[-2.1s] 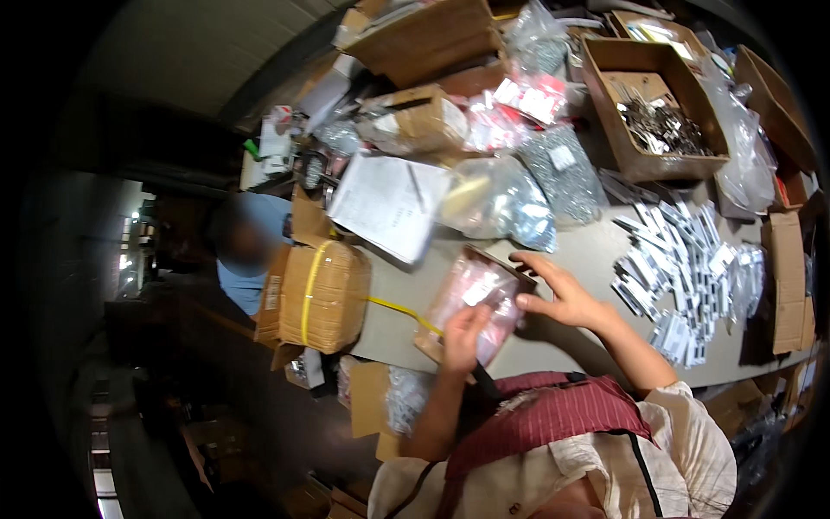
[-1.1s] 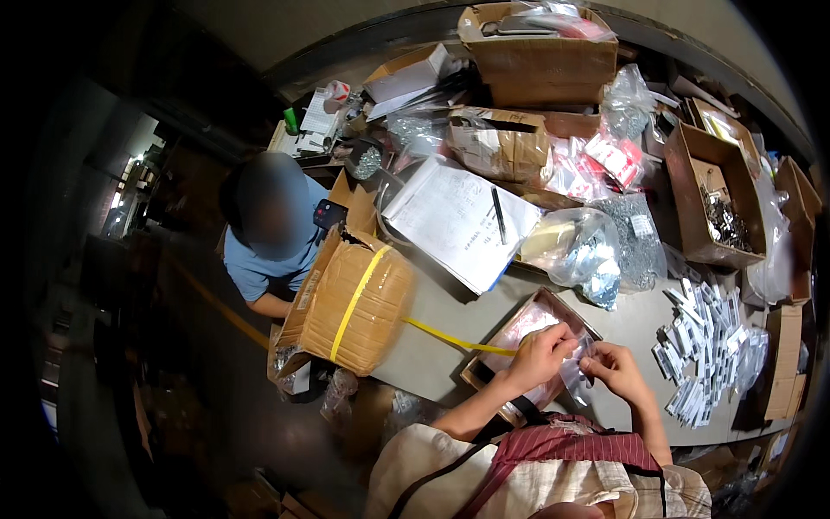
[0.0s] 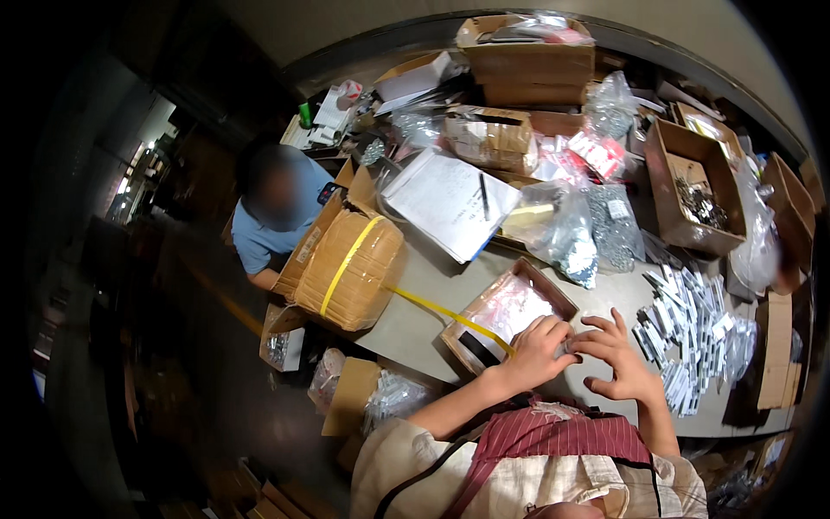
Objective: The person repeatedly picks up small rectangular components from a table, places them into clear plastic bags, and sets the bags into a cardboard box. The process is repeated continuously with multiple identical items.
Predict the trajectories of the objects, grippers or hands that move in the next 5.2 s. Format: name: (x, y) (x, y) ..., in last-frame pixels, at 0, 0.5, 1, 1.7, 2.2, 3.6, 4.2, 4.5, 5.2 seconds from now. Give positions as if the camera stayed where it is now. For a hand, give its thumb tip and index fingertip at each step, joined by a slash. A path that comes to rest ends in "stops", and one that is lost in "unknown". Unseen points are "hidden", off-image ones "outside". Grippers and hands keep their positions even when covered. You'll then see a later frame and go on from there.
small clear zip bag: (565, 348) (585, 371) (569, 365) (582, 358) (584, 343) hidden hidden hidden hidden
white rectangular latch component: hidden hidden hidden (622, 353) (650, 350) (650, 350) (650, 350) (650, 350) (664, 348)
left hand: (570, 359)/(569, 328) (579, 373)/(598, 356) (568, 374)/(577, 352) (591, 369)/(591, 355) (590, 350)/(590, 322) (593, 368)/(597, 332) stops
right hand: (593, 387)/(574, 356) (589, 409)/(575, 382) (649, 357)/(661, 347) (631, 364)/(622, 355) (585, 398)/(612, 353) (608, 366)/(616, 341) (609, 373)/(620, 351) (609, 370)/(627, 343) (632, 363)/(640, 349)

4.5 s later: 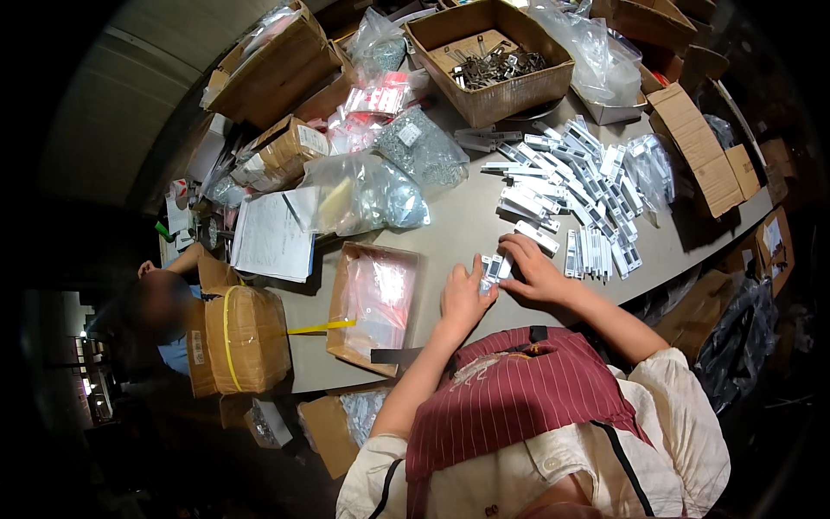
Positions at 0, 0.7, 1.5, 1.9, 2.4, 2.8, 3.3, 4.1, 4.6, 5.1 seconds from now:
small clear zip bag: hidden hidden (475, 303) (483, 314) (472, 314) (438, 310) (444, 318) (449, 314) (450, 307) (448, 279)
white rectangular latch component: (488, 272) (485, 276) (476, 241) (477, 269) (472, 289) hidden hidden hidden hidden hidden
white rectangular latch component: (498, 271) (494, 277) (489, 245) (491, 272) (479, 289) hidden hidden hidden hidden hidden
white rectangular latch component: (537, 237) (547, 228) (531, 263) stops
pinch of small screws: hidden hidden hidden hidden hidden hidden hidden (466, 181) (459, 208) (449, 249)
left hand: (493, 287)/(478, 257) (494, 291)/(477, 261) (492, 312)/(500, 291) (497, 300)/(505, 283) (499, 293)/(496, 289) (455, 285)/(447, 288) (459, 293)/(453, 294) (457, 292)/(455, 291) (466, 292)/(458, 286) (468, 276)/(456, 265)
right hand: (503, 283)/(504, 248) (523, 262)/(521, 245) (494, 223)/(487, 217) (485, 257)/(479, 247) (486, 281)/(475, 276) (466, 180)/(459, 172) (456, 176)/(459, 172) (469, 168)/(460, 179) (454, 198)/(463, 198) (452, 202)/(427, 235)

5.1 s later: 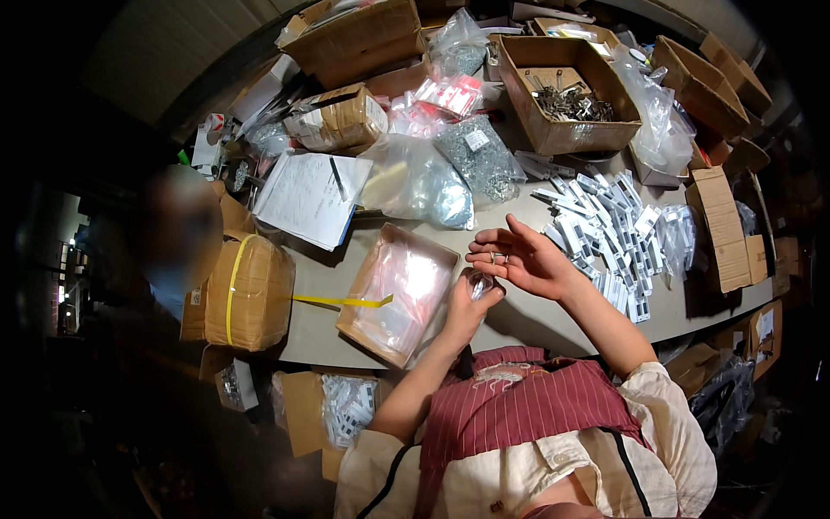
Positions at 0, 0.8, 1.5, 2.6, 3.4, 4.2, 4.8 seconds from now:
small clear zip bag: (480, 287) (495, 295) (487, 288) (505, 315) (509, 322) (516, 323) (515, 316)
left hand: (501, 288)/(490, 276) (514, 312)/(514, 291) (505, 288)/(500, 267) (492, 300)/(492, 293) (507, 325)/(504, 314) (513, 307)/(511, 306) (508, 303)/(504, 301)
right hand: (512, 216)/(479, 240) (490, 239)/(476, 263) (485, 272)/(457, 262) (520, 305)/(509, 294) (529, 320)/(519, 313) (529, 321)/(534, 314) (530, 316)/(529, 306)

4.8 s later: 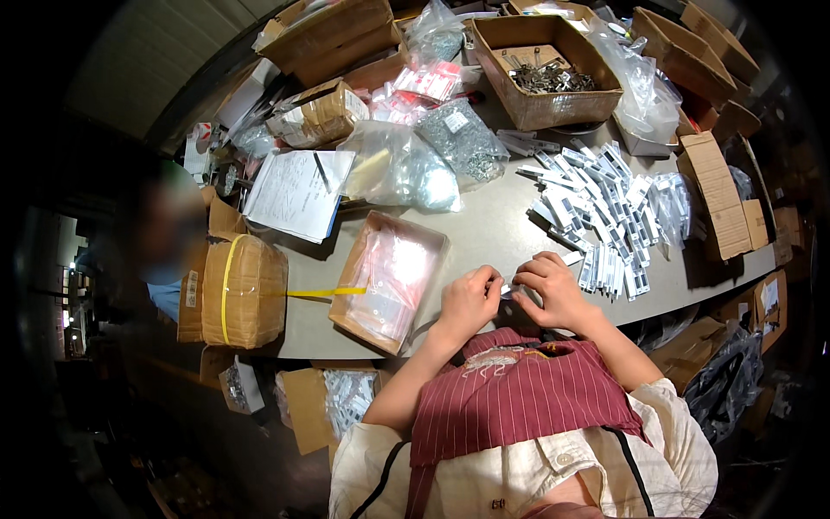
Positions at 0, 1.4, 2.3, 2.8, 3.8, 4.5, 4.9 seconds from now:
small clear zip bag: (507, 295) (490, 288) (338, 425) hidden hidden hidden hidden
small clear zip bag: hidden hidden hidden (410, 261) (495, 298) (482, 294) (486, 288)
left hand: (499, 281)/(495, 280) (488, 270)/(485, 272) (334, 409)/(337, 410) (377, 354)/(360, 343) (473, 282)/(467, 281) (493, 289)/(473, 284) (487, 291)/(474, 263)
right hand: (522, 293)/(520, 283) (502, 277)/(502, 266) (416, 249)/(395, 215) (408, 256)/(405, 249) (506, 299)/(510, 296) (519, 293)/(498, 274) (527, 317)/(497, 299)

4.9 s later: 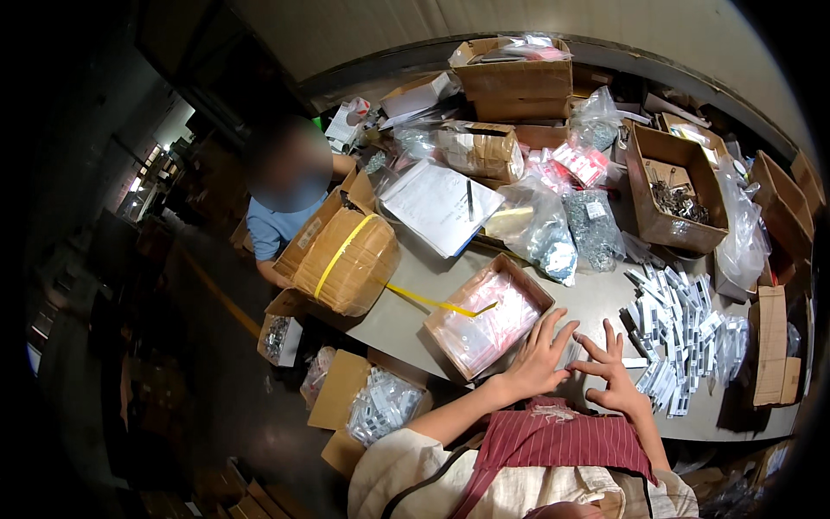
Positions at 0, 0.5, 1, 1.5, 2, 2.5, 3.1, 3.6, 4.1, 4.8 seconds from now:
small clear zip bag: (571, 357) (568, 362) (563, 358) (559, 357) (557, 357) (555, 356) (559, 336) (561, 339) (569, 327) (560, 329)
pinch of small screws: hidden hidden hidden hidden (607, 291) (606, 306) (586, 327) (574, 330) (578, 336) hidden
left hand: (570, 359)/(573, 332) (562, 361)/(580, 337) (557, 362)/(565, 349) (559, 358)/(564, 350) (560, 357)/(562, 346) (563, 356)/(564, 344) (569, 342)/(568, 322) (568, 344)/(568, 325) (556, 310)/(566, 295) (575, 341)/(574, 324)
right hand: (590, 394)/(574, 369) (583, 397)/(565, 373) (600, 279)/(601, 271) (594, 269)/(599, 260) (623, 277)/(603, 279) (611, 292)/(603, 290) (607, 303)/(579, 315) (585, 328)/(570, 322) (614, 350)/(609, 332) (646, 339)/(652, 328)

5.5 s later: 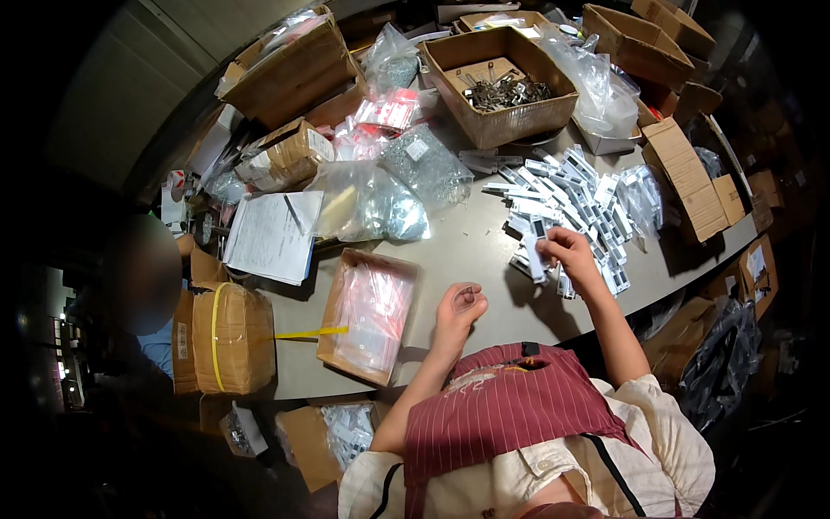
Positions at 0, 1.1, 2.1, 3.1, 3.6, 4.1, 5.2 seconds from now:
small clear zip bag: (466, 297) (460, 312) (463, 309) (460, 332) (441, 334) (453, 330) (467, 334)
white rectangular latch component: (534, 261) (480, 299) (485, 297) (486, 303) (487, 289) (481, 330) (492, 327)
white rectangular latch component: (541, 237) (495, 296) (502, 295) (519, 295) (508, 293) (501, 339) (507, 321)
left hand: (482, 303)/(478, 289) (482, 301)/(483, 293) (481, 300)/(483, 286) (478, 307)/(478, 290) (466, 304)/(467, 288) (473, 318)/(480, 314) (489, 317)/(493, 315)
right hand: (540, 244)/(541, 248) (496, 306)/(496, 305) (503, 304)/(498, 295) (504, 280)/(502, 291) (497, 284)/(485, 289) (497, 326)/(500, 330) (497, 304)/(500, 316)

